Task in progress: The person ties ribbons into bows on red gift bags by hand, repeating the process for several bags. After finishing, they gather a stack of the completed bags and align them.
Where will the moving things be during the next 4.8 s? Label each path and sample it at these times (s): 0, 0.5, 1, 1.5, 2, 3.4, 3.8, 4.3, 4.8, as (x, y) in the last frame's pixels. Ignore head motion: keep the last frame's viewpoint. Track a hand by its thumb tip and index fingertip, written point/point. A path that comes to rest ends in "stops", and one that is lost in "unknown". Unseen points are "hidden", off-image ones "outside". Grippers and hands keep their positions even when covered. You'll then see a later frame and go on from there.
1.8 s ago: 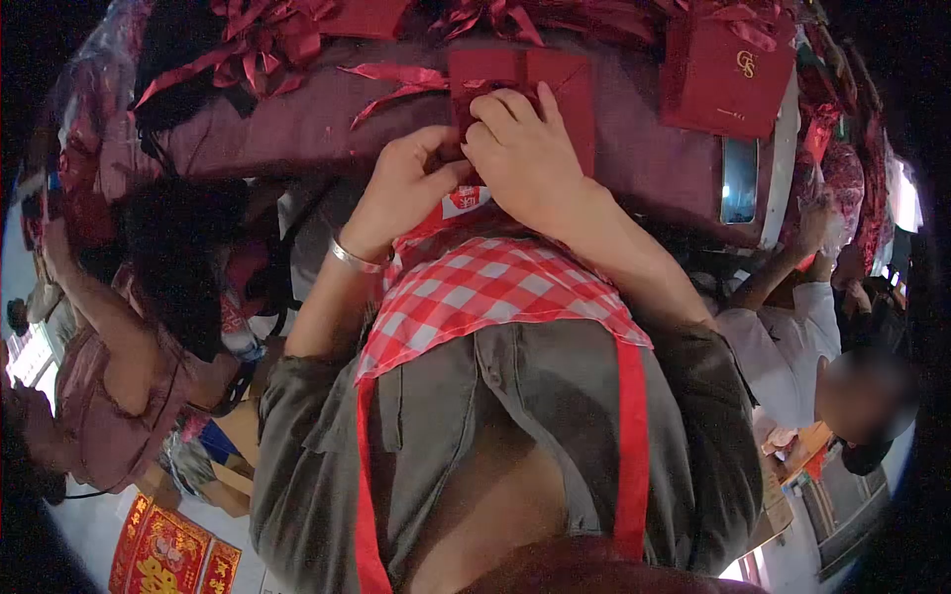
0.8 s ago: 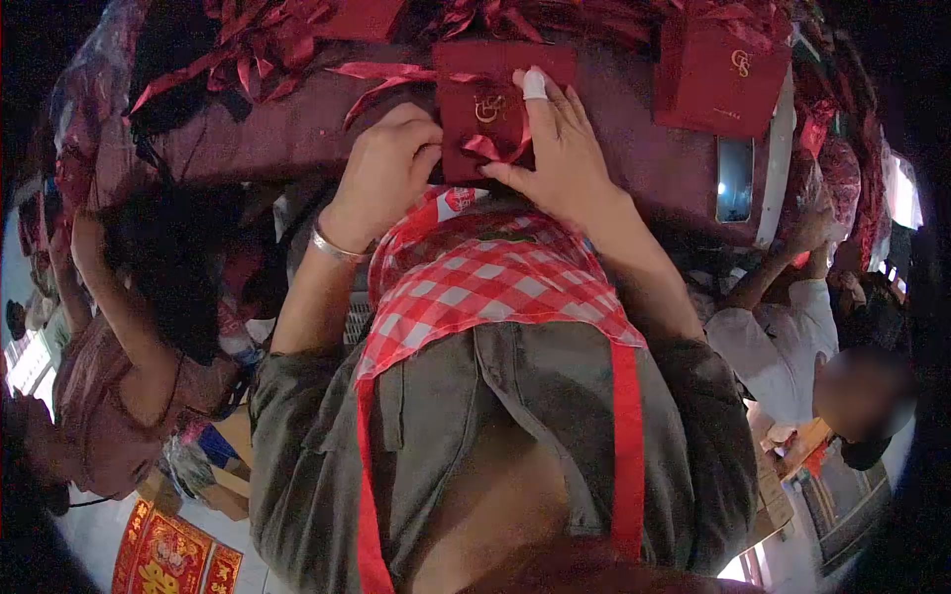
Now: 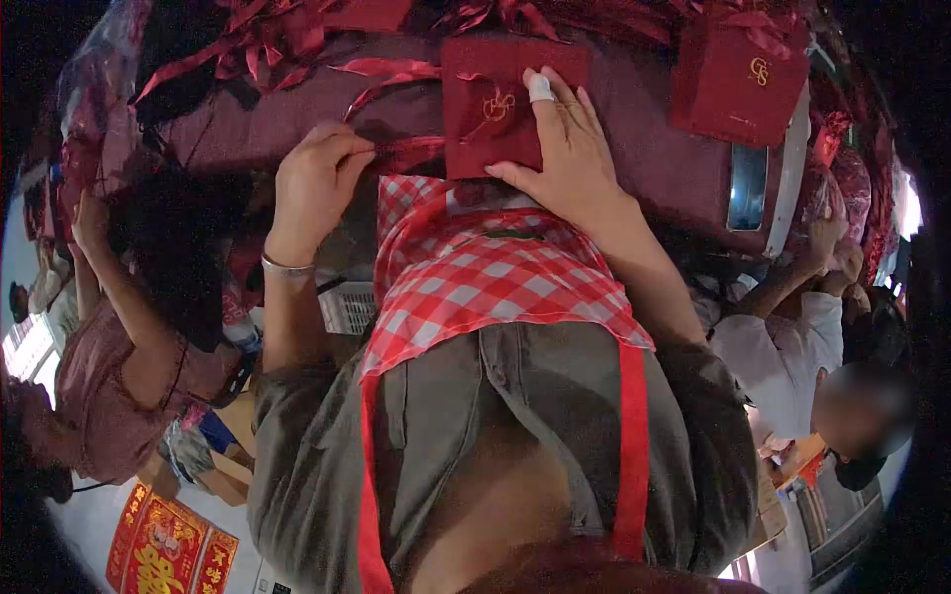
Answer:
red gift bag with gold logo: (514, 108) (521, 108) (530, 108) (527, 121) outside outside stops
red gift bag with gold logo: (367, 13) (367, 13) (367, 13) (367, 13) (367, 13) (367, 13) (367, 13) (367, 13) outside
red satin ribbon: hidden hidden hidden hidden hidden (278, 25) (505, 62) (573, 134) (578, 124)
red satin ribbon: (413, 146) (401, 133) (424, 132) (425, 148) outside outside stops
left hand: (364, 153)/(362, 144) (329, 131)/(325, 121) (377, 96)/(366, 93) (347, 103)/(338, 98) (350, 99)/(343, 98) (282, 25)/(275, 24) (484, 131)/(535, 62) (512, 154)/(523, 114) (363, 42)/outside
right hand: (496, 168)/(537, 77) (501, 166)/(538, 80) (508, 170)/(537, 91) (535, 192)/(514, 139) unknown

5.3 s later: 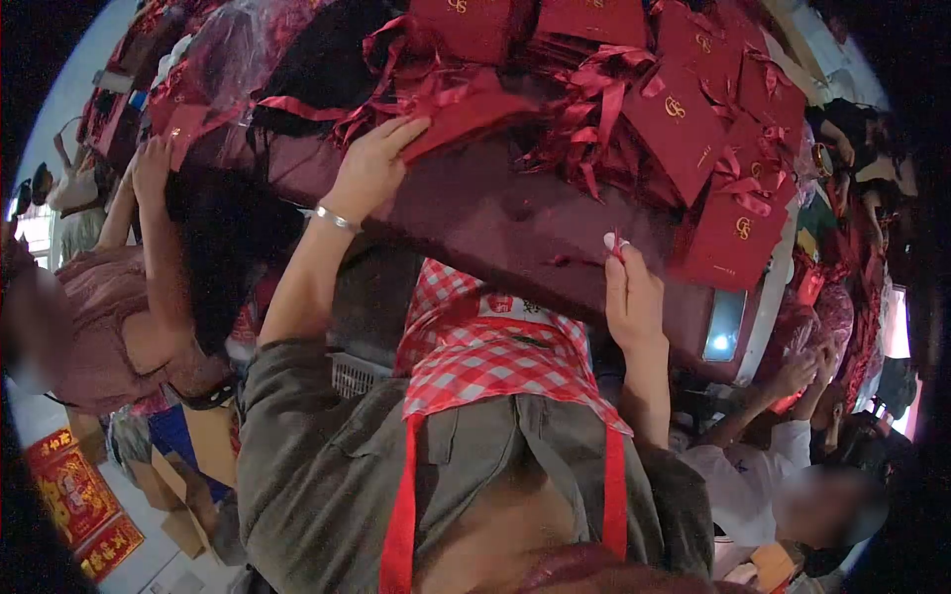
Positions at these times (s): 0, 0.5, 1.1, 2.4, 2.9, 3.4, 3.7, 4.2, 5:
red gift bag with gold logo: (464, 119) (481, 189) stops
red gift bag with gold logo: hidden (466, 90) (466, 90) (466, 90) (466, 90) (466, 90) (461, 84) (464, 75) (486, 159)
red gift bag with gold logo: (461, 21) (461, 21) outside (576, 15) stops
red satin ribbon: (606, 252) (578, 254) (577, 249) (590, 248) (593, 238) (589, 240) (588, 239) (586, 238) (579, 240)
bunch of red satin ribbons: (379, 101) (379, 101) (379, 101) (379, 101) (379, 101) (379, 101) (379, 101) (419, 86) (424, 136)
left hand: (401, 153)/(426, 118) (439, 107)/(450, 76) (463, 30)/outside outside outside unknown
right hand: (608, 260)/(613, 249) (580, 267)/(586, 262) (579, 266)/(586, 261) (583, 260)/(590, 255) (593, 253)/(599, 241) (590, 254)/(593, 241) (592, 252)/(596, 243) (588, 251)/(593, 242) (583, 254)/(587, 251)

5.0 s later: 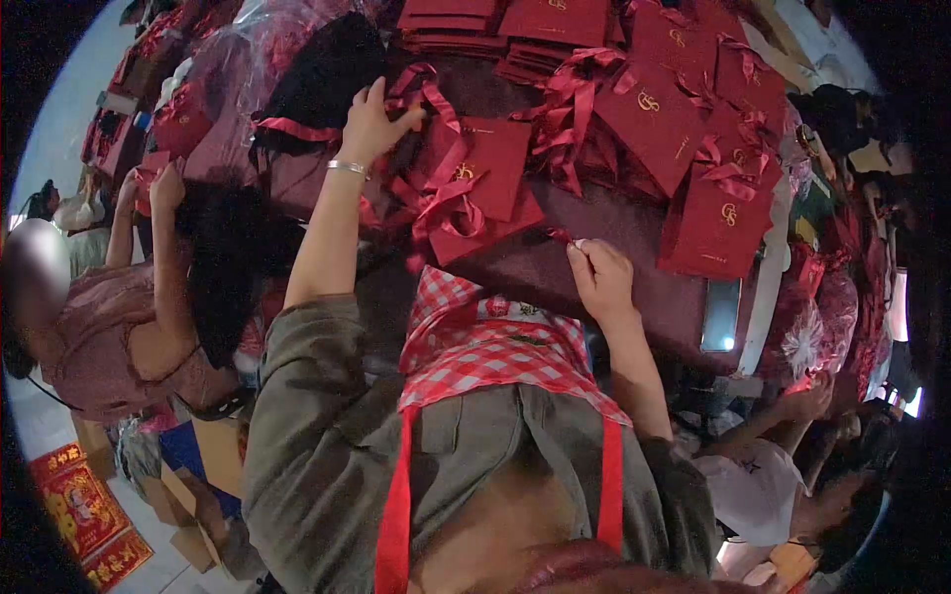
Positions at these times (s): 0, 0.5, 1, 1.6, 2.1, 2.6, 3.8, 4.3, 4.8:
red gift bag with gold logo: (475, 166) (475, 166) (475, 166) (475, 166) (475, 166) (467, 168) (517, 264) (596, 279) (595, 278)
red satin ribbon: (566, 238) (562, 236) (566, 236) (567, 235) (565, 235) (560, 237) (635, 262) (604, 255) (603, 259)
bunch of red satin ribbons: (416, 148) (372, 136) (369, 172) (371, 163) (330, 138) (328, 151) stops
left hand: (407, 106)/(382, 82) (346, 53)/(347, 46) (315, 81)/(301, 60) (387, 213)/(390, 148) (279, 129)/(278, 120) (436, 180)/(448, 114) (454, 258)/(485, 261) (565, 256)/(579, 238) (584, 257)/(592, 243)
right hand: (571, 251)/(576, 248) (570, 250)/(575, 248) (574, 248)/(579, 241) (576, 245)/(582, 239) (575, 249)/(581, 241) (570, 249)/(575, 242) (653, 276)/(654, 266) (604, 266)/(609, 257) (605, 269)/(608, 263)

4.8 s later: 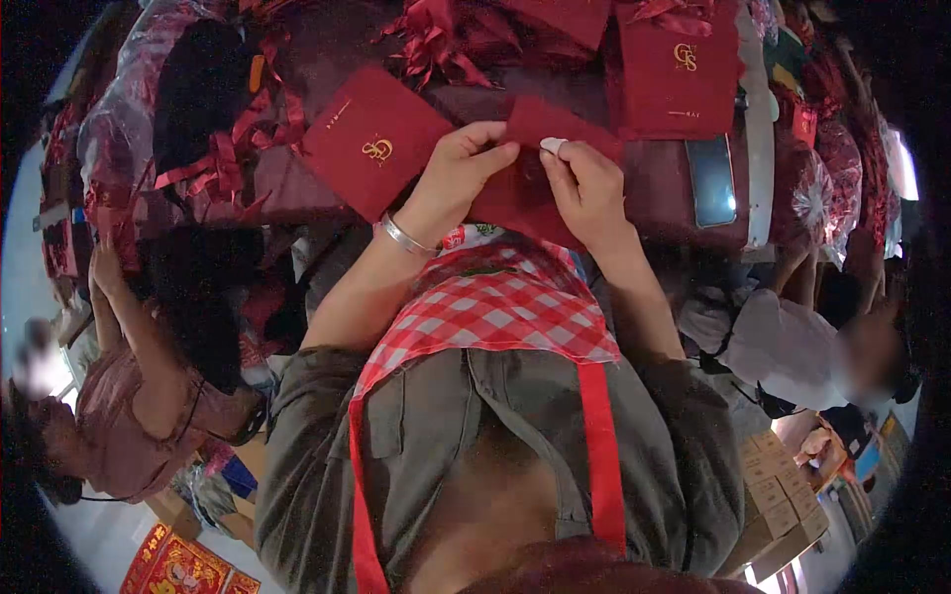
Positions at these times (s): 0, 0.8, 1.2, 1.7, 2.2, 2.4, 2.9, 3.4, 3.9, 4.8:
red gift bag with gold logo: (545, 171) (544, 170) (547, 171) (537, 179) (500, 165) (506, 167) (499, 161) (517, 177) (526, 171) (524, 156)
red satin ribbon: (538, 148) (516, 132) (506, 126) (515, 140) (509, 138) (493, 128) (506, 132) (550, 158) (539, 123) (591, 135)
left hand: (515, 153)/(520, 133) (502, 152)/(503, 126) (501, 151)/(500, 121) (491, 153)/(504, 141) (434, 128)/(432, 122) (451, 127)/(451, 120) (455, 141)/(456, 117) (510, 139)/(514, 128) (487, 136)/(468, 94) (487, 146)/(462, 95)
right hand: (544, 159)/(547, 150) (521, 140)/(533, 144) (515, 143)/(528, 140) (525, 152)/(527, 140) (543, 156)/(539, 134) (528, 167)/(525, 126) (539, 153)/(538, 130) (566, 181)/(561, 149) (597, 163)/(602, 145) (618, 149)/(622, 119)

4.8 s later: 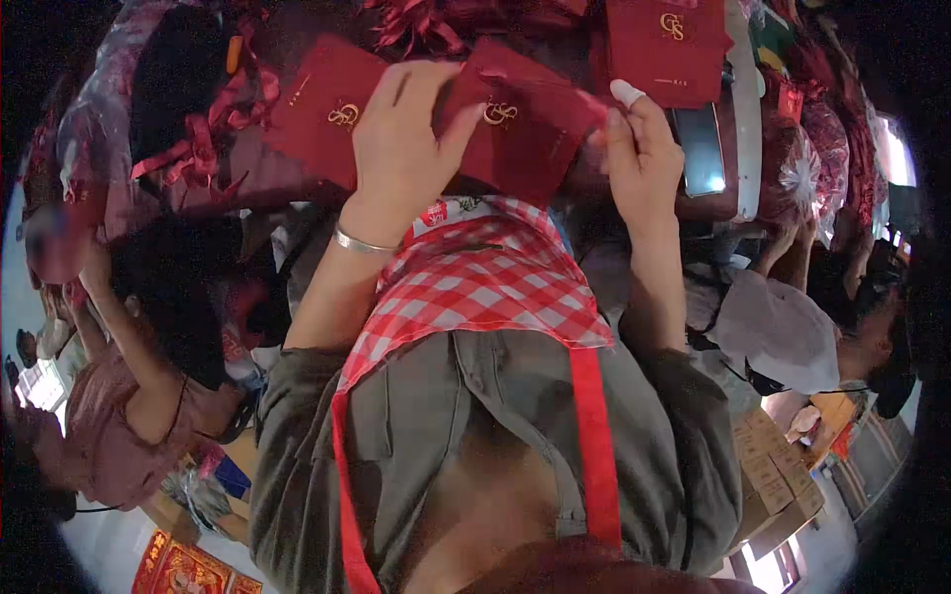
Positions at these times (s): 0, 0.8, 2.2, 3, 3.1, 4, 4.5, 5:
red gift bag with gold logo: (516, 119) (510, 114) (510, 114) (527, 135) (527, 138) (527, 122) (528, 116) (530, 114)
red satin ribbon: (582, 101) (578, 91) (585, 111) (550, 99) (552, 103) (553, 81) (545, 76) (545, 77)
left hand: (476, 111)/(451, 59) (605, 201)/(605, 197) (504, 165)/(522, 158) (469, 171)/(467, 146) (473, 179)/(474, 159) (471, 167)/(471, 156) (468, 157)/(468, 146) (472, 163)/(476, 145)
right hand: (610, 114)/(613, 86) (615, 104)/(612, 79) (521, 196)/(516, 177) (510, 145)/(517, 133) (513, 140)/(522, 128) (520, 130)/(524, 122) (504, 150)/(507, 135) (498, 153)/(503, 146)

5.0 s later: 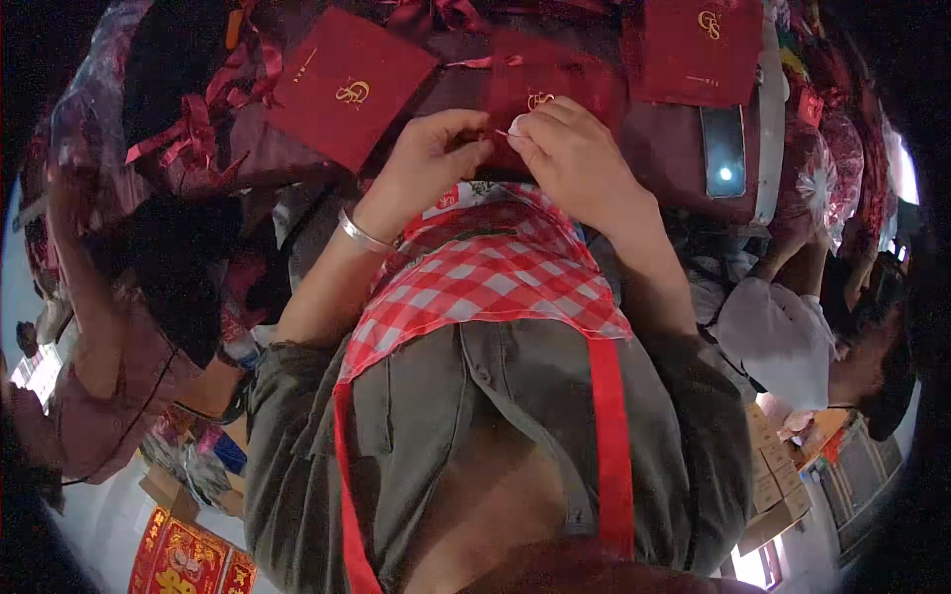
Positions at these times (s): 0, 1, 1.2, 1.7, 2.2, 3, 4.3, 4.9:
red satin ribbon: (572, 62) (562, 59) (561, 59) (567, 56) (573, 56) (561, 57) (569, 101) (565, 86)
left hand: (488, 148)/(491, 128) (483, 147)/(485, 136) (481, 147)/(486, 134) (485, 149)/(490, 133) (487, 153)/(487, 130) (470, 140)/(478, 124) (469, 146)/(473, 126) (480, 137)/(487, 119)
right hand: (517, 140)/(522, 132) (517, 139)/(527, 134) (515, 138)/(525, 131) (514, 137)/(522, 130) (510, 137)/(522, 131) (528, 152)/(551, 98) (542, 170)/(589, 110) (520, 161)/(538, 143)

